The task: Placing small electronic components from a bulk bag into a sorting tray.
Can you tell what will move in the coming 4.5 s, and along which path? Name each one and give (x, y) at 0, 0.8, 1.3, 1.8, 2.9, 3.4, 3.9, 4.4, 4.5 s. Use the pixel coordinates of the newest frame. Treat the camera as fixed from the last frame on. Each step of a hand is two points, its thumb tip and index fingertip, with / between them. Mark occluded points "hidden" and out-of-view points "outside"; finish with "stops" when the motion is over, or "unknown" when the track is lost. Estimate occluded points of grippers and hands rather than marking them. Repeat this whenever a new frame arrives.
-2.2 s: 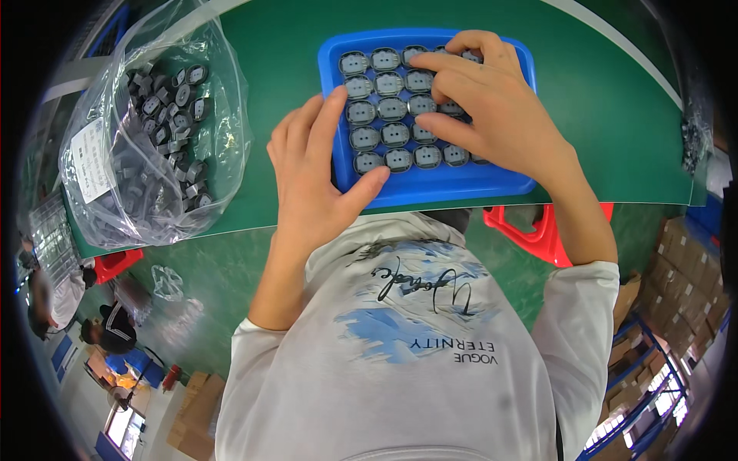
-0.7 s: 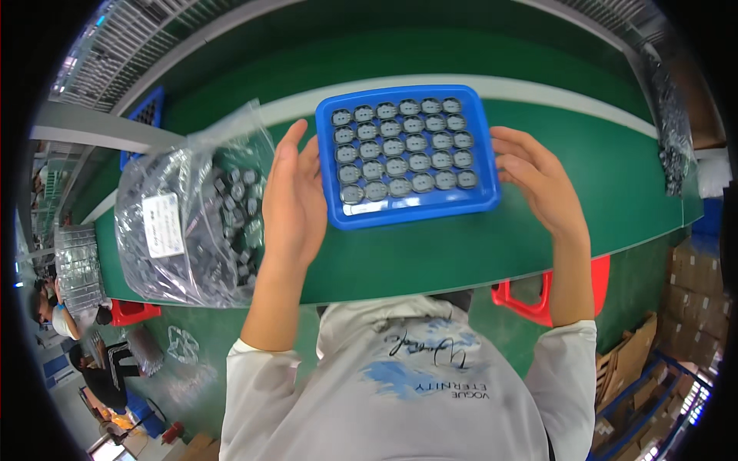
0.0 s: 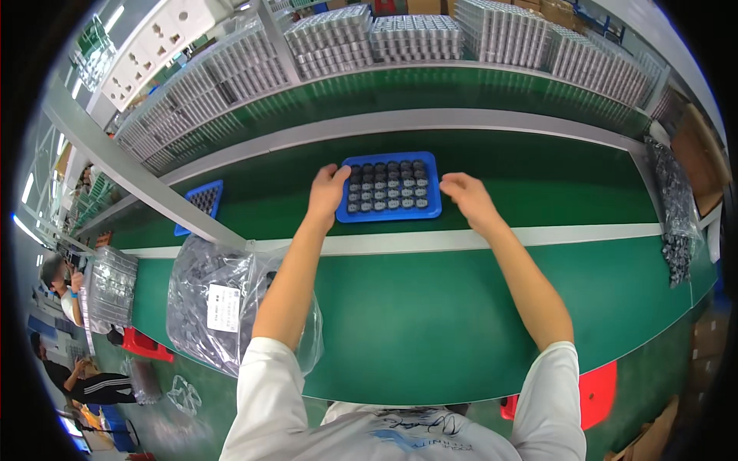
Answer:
blue tray full of components: (389, 187) (274, 200) stops
left hand: (343, 163)/(339, 161) outside outside outside outside/(293, 418) (298, 450)/(287, 418) outside/(317, 446) outside/(314, 443) outside/(311, 443)
right hand: (445, 181)/(444, 177) outside outside outside (404, 414)/(391, 410) (403, 424)/(381, 421) (413, 440)/(384, 439) (398, 434)/(368, 435) (395, 431)/(365, 433)

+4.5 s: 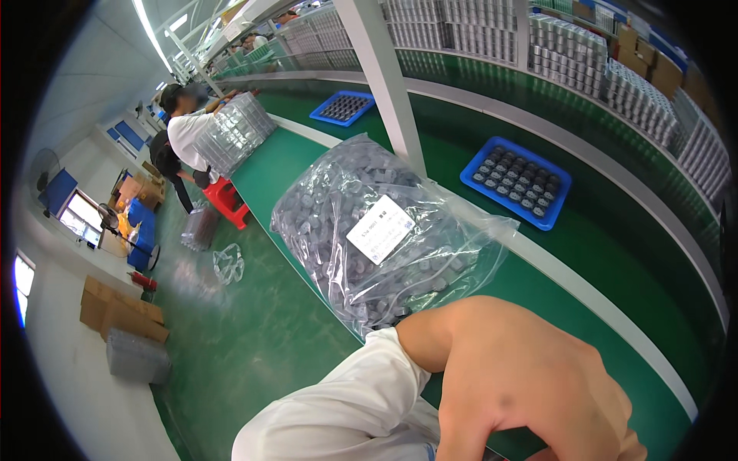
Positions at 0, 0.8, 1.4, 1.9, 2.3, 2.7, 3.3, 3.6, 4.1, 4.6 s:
blue plastic sorting tray: hidden hidden hidden hidden hidden hidden hidden hidden (617, 432) (547, 391)
left hand: outside outside/(522, 452) outside/(529, 436) unknown
right hand: outside (610, 437)/(595, 438) (592, 423)/(581, 424) (549, 430)/(544, 422) (495, 443)/(499, 431) outside outside outside/(538, 456) (535, 421)/(572, 411) (480, 431)/(504, 395)

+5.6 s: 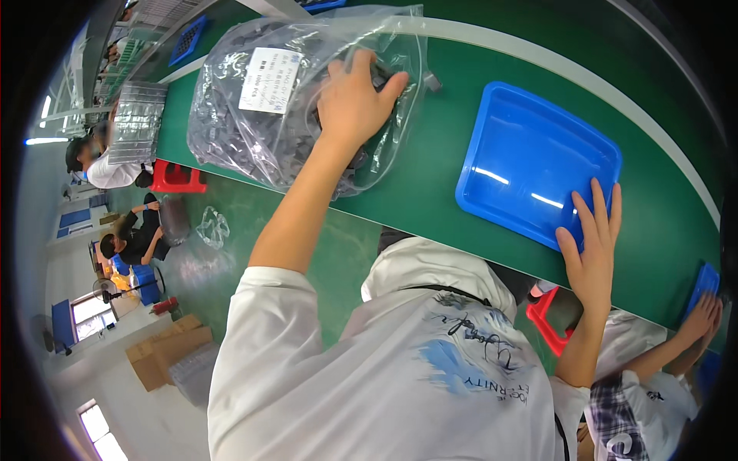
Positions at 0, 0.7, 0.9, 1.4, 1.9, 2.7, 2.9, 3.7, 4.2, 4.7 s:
blue plastic sorting tray: (540, 168) (540, 176) (539, 176) (539, 199) stops
handful of grey components: (375, 78) (538, 141) (575, 185) (551, 209) (551, 209) hidden hidden hidden hidden hidden
small grey oval component: (432, 82) (432, 82) (432, 82) (416, 161) (514, 135) (494, 179) (498, 160) (505, 137) (508, 139) hidden
small grey oval component: hidden hidden hidden hidden (538, 196) (534, 190) (536, 186) (541, 149) (535, 149) (536, 173)
left hand: (401, 80)/(374, 60) (548, 153)/(549, 116) (569, 210)/(594, 186) (417, 172)/(433, 147) (516, 153)/(522, 127) (493, 186)/(510, 165) (493, 167)/(505, 151) (502, 148)/(505, 131) (505, 148)/(511, 129) (529, 156)/(537, 143)
right hand: (565, 228)/(579, 197) (560, 232)/(575, 199) (566, 240)/(582, 207) (564, 190)/(571, 158) (552, 188)/(550, 175) (545, 195)/(550, 173) (535, 195)/(536, 170) (543, 160)/(546, 136) (531, 155)/(538, 141) (546, 194)/(553, 180)

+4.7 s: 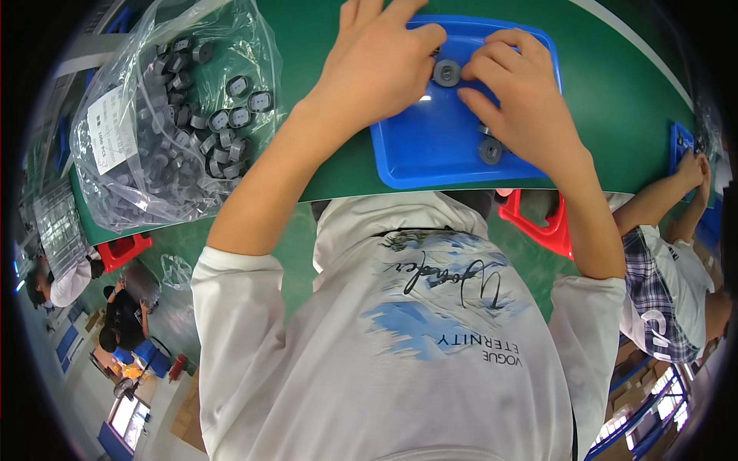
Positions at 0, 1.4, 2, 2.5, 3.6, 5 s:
small grey oval component: (446, 73) (426, 42) stops
small grey oval component: hidden (420, 105) (408, 95) (402, 76) (398, 61) (398, 58)
small grey oval component: hidden (456, 85) (433, 88) (431, 73) (429, 59) (429, 59)
small grey oval component: hidden hidden hidden hidden (510, 73) (407, 85)
left hand: (431, 57)/(436, 39) (414, 106)/(428, 93) (395, 111)/(401, 97) (391, 87)/(395, 79) (387, 74)/(389, 48) (390, 98)/(402, 85)
right hand: (470, 93)/(472, 74) (470, 94)/(463, 66) (451, 104)/(443, 86) (441, 87)/(437, 74) (505, 76)/(515, 60) (490, 97)/(491, 73)

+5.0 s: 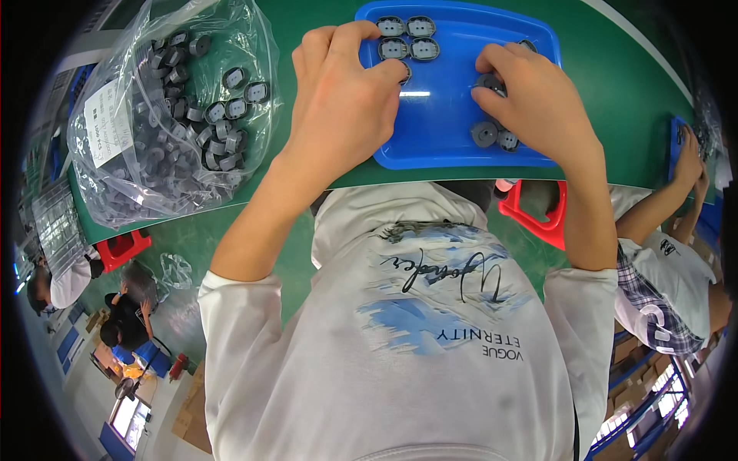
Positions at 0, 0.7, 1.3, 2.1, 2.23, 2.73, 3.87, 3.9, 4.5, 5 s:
small grey oval component: (489, 84) (460, 82) (426, 74) (448, 80) (452, 82) (418, 70) (425, 71) stops
small grey oval component: hidden (429, 92) (391, 95) (399, 102) (401, 103) (406, 108) (402, 100) (400, 100) (398, 97) (398, 93)
left hand: (384, 87)/(396, 74) (427, 120)/(425, 110) (402, 119)/(409, 106) (416, 83)/(411, 72) (412, 79)/(408, 71) (401, 83)/(401, 72) (389, 121)/(392, 105) (388, 120)/(391, 104) (388, 113)/(390, 96) (415, 130)/(420, 106)
right hand: (485, 85)/(486, 62) (471, 102)/(472, 88) (439, 90)/(438, 76) (458, 94)/(464, 82) (454, 87)/(458, 78) (435, 88)/(430, 79) (476, 83)/(474, 53) (485, 90)/(481, 61) (487, 134)/(481, 115) (490, 112)/(482, 93)

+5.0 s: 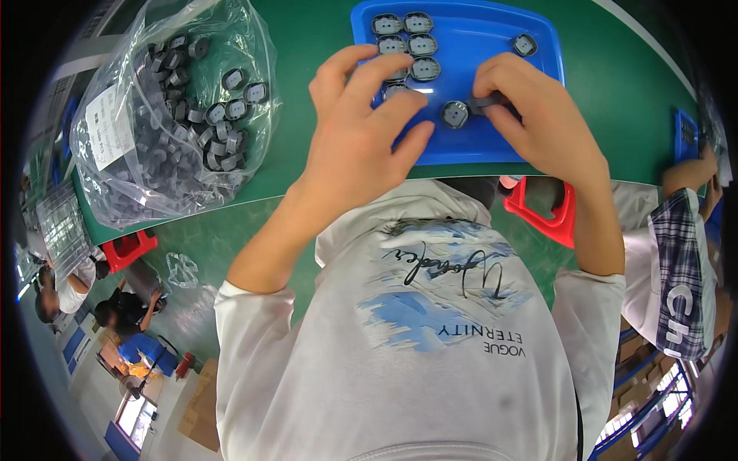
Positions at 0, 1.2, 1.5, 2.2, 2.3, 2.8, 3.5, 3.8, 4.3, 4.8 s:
small grey oval component: (454, 113) (451, 109) (446, 99) (433, 101) (428, 99) stops
small grey oval component: hidden hidden hidden hidden hidden (488, 133) (462, 143) (387, 123) (409, 127) (407, 121)
small grey oval component: hidden hidden hidden hidden hidden hidden (481, 106) (482, 115) (457, 113) (426, 118)
left hand: (415, 129)/(420, 105) (385, 117)/(387, 96) (395, 126)/(400, 100) (396, 121)/(400, 101) (394, 117)/(398, 100) (403, 116)/(408, 97) (445, 142)/(457, 134) (393, 143)/(408, 131) (402, 139)/(406, 120) (394, 135)/(398, 124)
right hand: (491, 110)/(483, 91) (463, 118)/(458, 104) (458, 117)/(450, 104) (450, 116)/(449, 99) (444, 115)/(444, 98) (475, 102)/(470, 73) (505, 118)/(481, 88) (489, 126)/(474, 96) (474, 129)/(470, 113) (439, 135)/(436, 120)

